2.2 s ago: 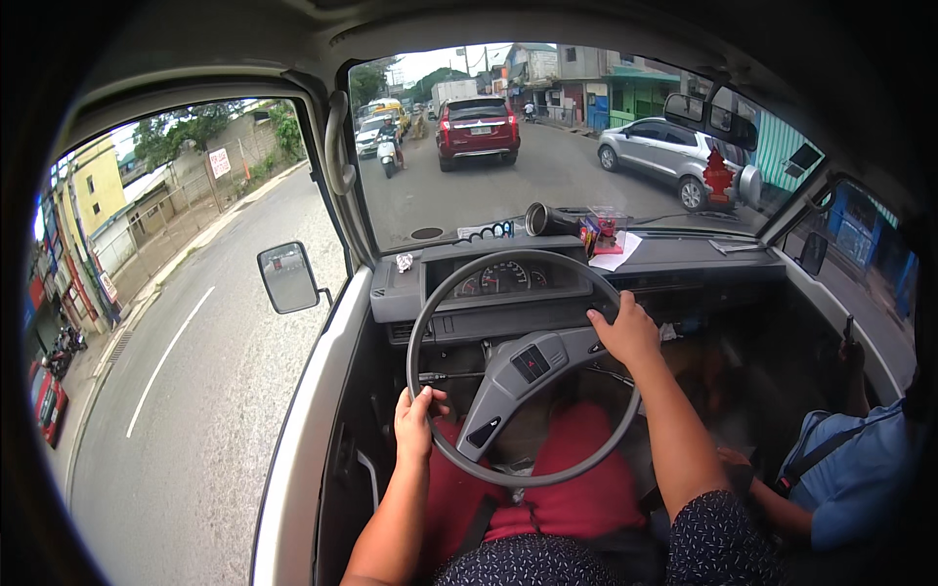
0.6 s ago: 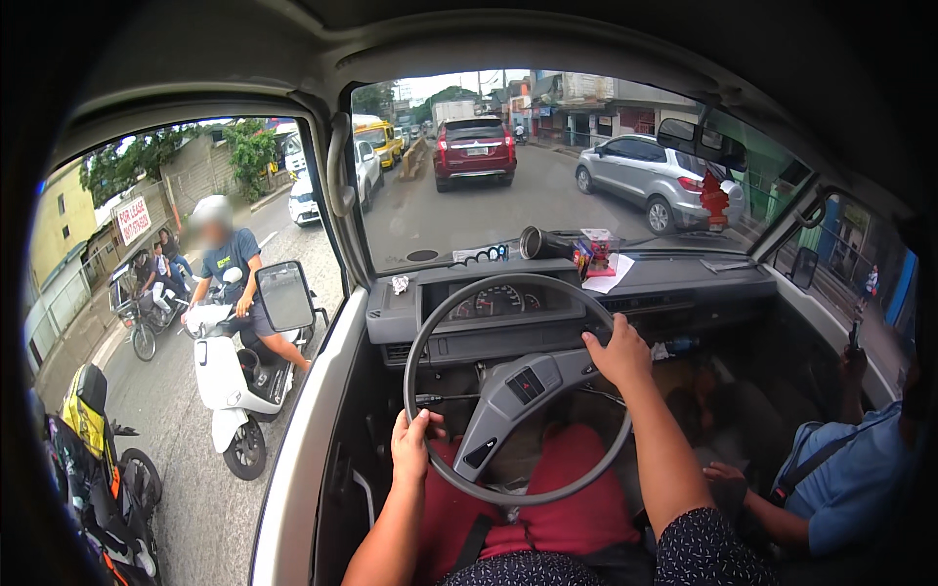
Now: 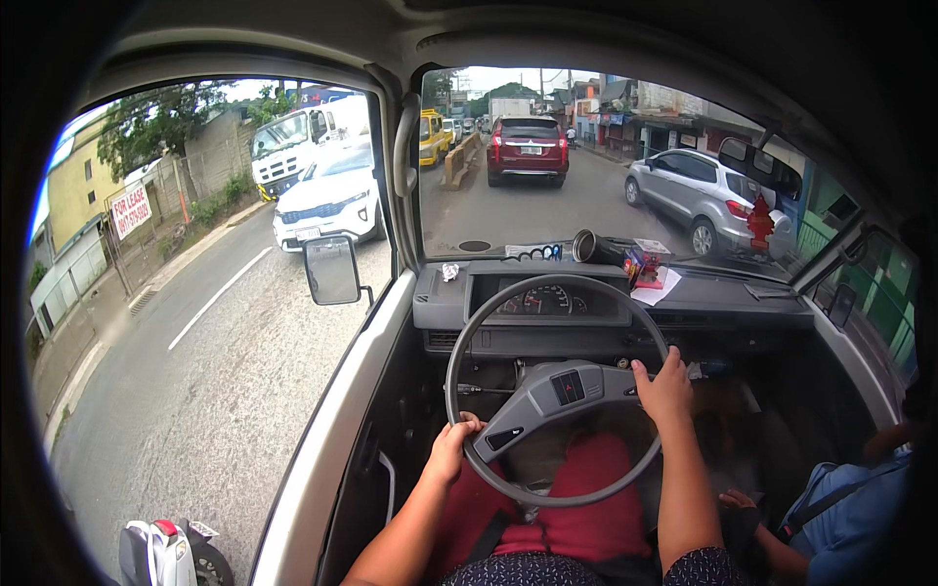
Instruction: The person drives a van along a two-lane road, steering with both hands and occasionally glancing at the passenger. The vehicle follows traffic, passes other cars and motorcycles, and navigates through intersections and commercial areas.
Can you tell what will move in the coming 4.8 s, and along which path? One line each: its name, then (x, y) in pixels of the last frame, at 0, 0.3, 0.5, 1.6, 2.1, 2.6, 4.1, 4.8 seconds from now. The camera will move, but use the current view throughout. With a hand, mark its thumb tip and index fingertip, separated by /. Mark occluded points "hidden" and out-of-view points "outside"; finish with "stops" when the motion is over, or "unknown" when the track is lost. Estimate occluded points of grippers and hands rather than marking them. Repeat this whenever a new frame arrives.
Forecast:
left hand: (468, 422)/(477, 425) (472, 428)/(482, 433) (467, 426)/(480, 433) (471, 424)/(486, 433) (474, 429)/(489, 437) (467, 423)/(478, 435) (513, 481)/(532, 495) (515, 499)/(526, 499)

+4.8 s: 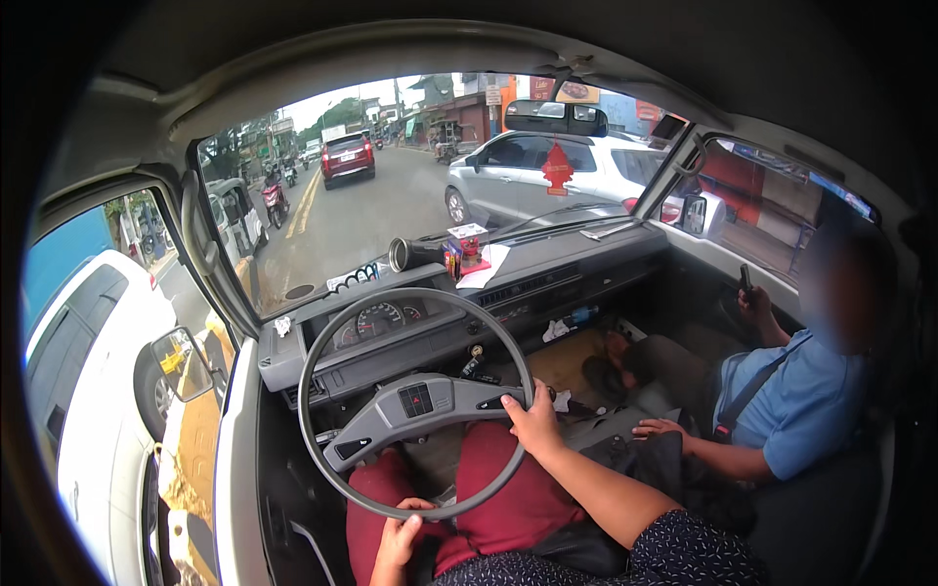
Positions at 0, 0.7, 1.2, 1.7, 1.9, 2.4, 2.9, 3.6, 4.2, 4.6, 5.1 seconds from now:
left hand: (419, 517)/(434, 511) (450, 532)/(449, 522) (452, 532)/(449, 522) (454, 536)/(449, 526) (455, 536)/(450, 527) (454, 538)/(449, 530) (459, 539)/(451, 529) (451, 541)/(444, 532) (460, 544)/(449, 534) (459, 543)/(448, 533) (449, 541)/(440, 531)
right hand: (503, 398)/(524, 381) (494, 376)/(512, 357) (494, 375)/(511, 357) (496, 372)/(512, 356) (497, 375)/(513, 358) (498, 379)/(516, 363) (499, 383)/(517, 368) (498, 404)/(519, 388) (500, 410)/(516, 398) (500, 392)/(519, 376) (491, 380)/(509, 360)

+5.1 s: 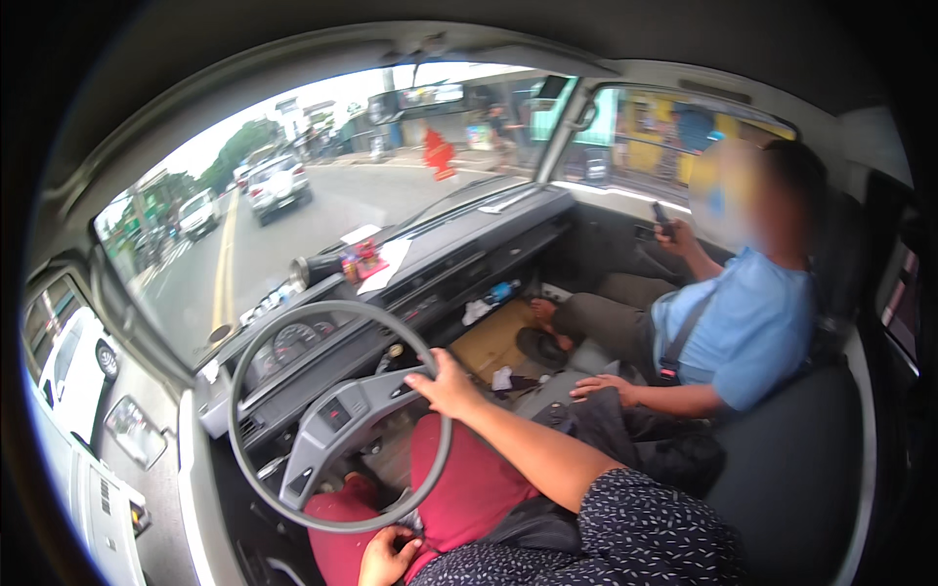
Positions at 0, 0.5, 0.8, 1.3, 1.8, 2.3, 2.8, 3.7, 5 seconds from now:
right hand: (407, 376)/(423, 352) (414, 372)/(429, 354) (411, 366)/(424, 348) (418, 377)/(431, 360) (418, 371)/(432, 354) (420, 374)/(432, 356) (421, 383)/(437, 366) (419, 381)/(435, 363) (406, 372)/(419, 354)

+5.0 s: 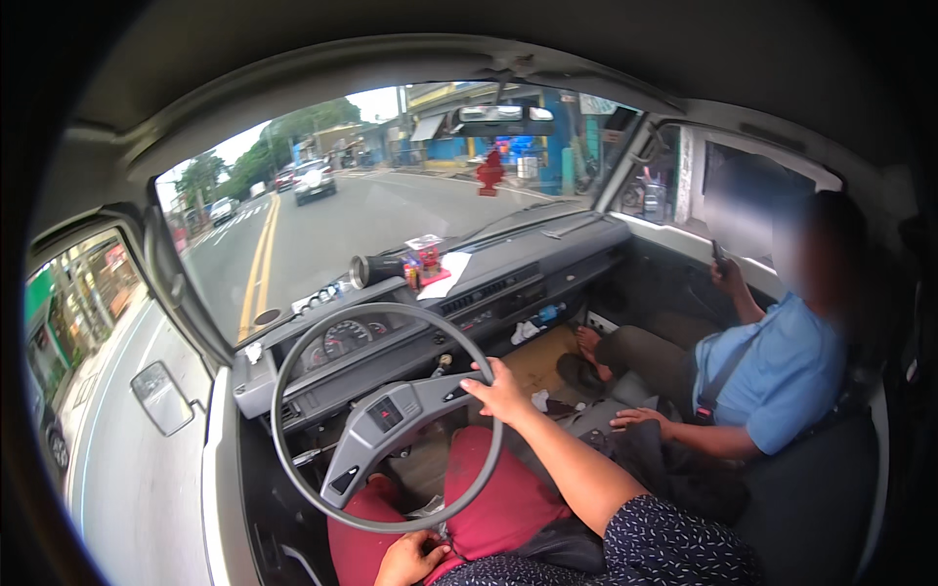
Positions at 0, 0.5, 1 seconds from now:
right hand: (461, 382)/(474, 366) (447, 367)/(458, 361) (453, 360)/(463, 360)

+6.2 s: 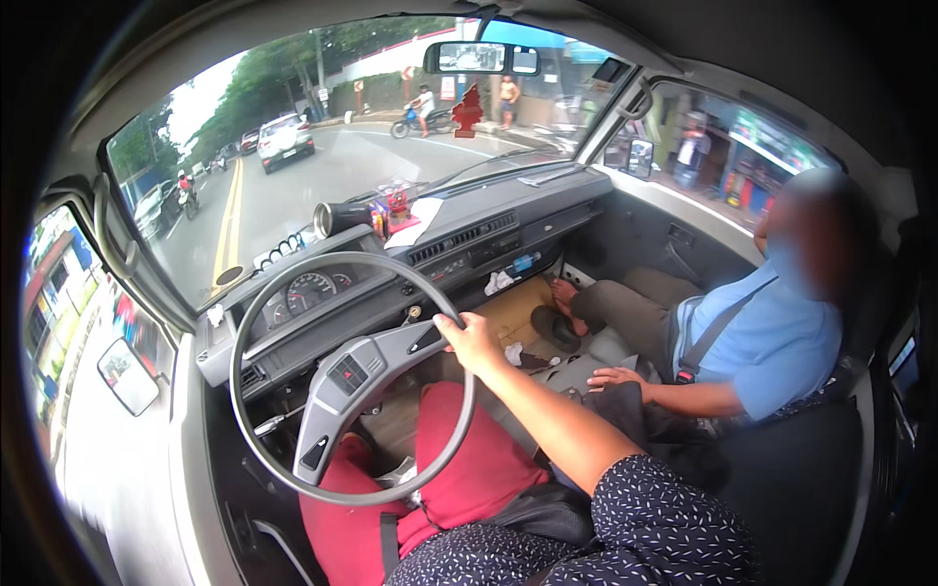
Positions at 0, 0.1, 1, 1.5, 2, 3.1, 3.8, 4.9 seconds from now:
thin gear shift lever with black knob: hidden hidden (447, 349) (447, 349) hidden (456, 351) (454, 352) (456, 329)
right hand: (434, 315)/(445, 334) (435, 314)/(445, 332) (404, 283)/(431, 287) (419, 287)/(441, 302) (448, 333)/(456, 346) (465, 351)/(476, 347) (467, 350)/(478, 345) (470, 322)/(494, 310)

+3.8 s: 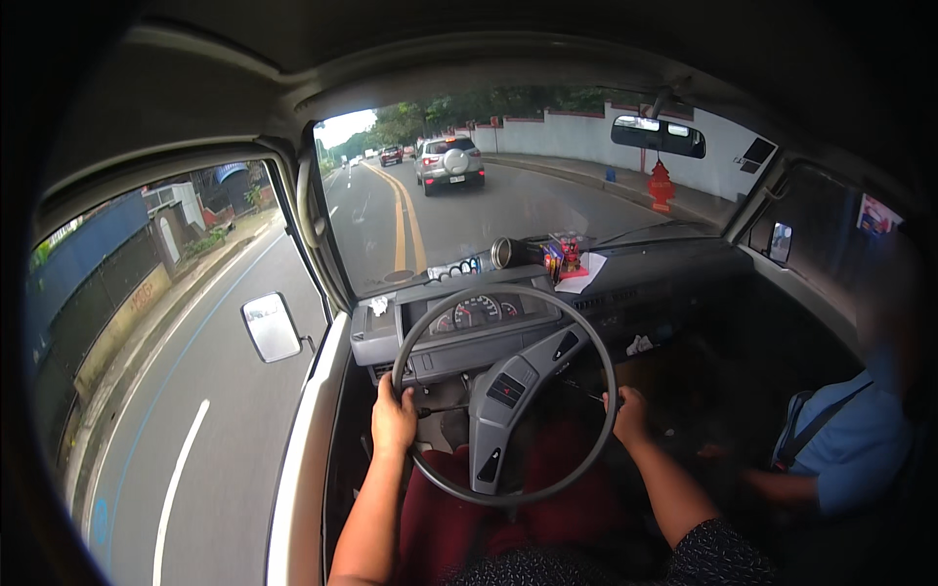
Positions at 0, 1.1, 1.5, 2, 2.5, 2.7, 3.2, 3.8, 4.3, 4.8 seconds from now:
thin gear shift lever with black knob: (594, 397) (599, 378) (608, 347) stops
left hand: (407, 388)/(388, 372) (441, 421)/(397, 388) (440, 418)/(412, 384) (423, 404)/(389, 369) (414, 396)/(389, 371) (411, 391)/(390, 366) (413, 367)/(397, 354) (415, 357)/(400, 350) (414, 360)/(398, 353) (402, 356)/(390, 352)
right hand: (604, 398)/(614, 397) (612, 375)/(634, 369) (606, 338)/(627, 338) (559, 336)/(584, 307) (564, 351)/(595, 314) (569, 362)/(603, 324) (573, 385)/(614, 343) (560, 427)/(576, 377) stops

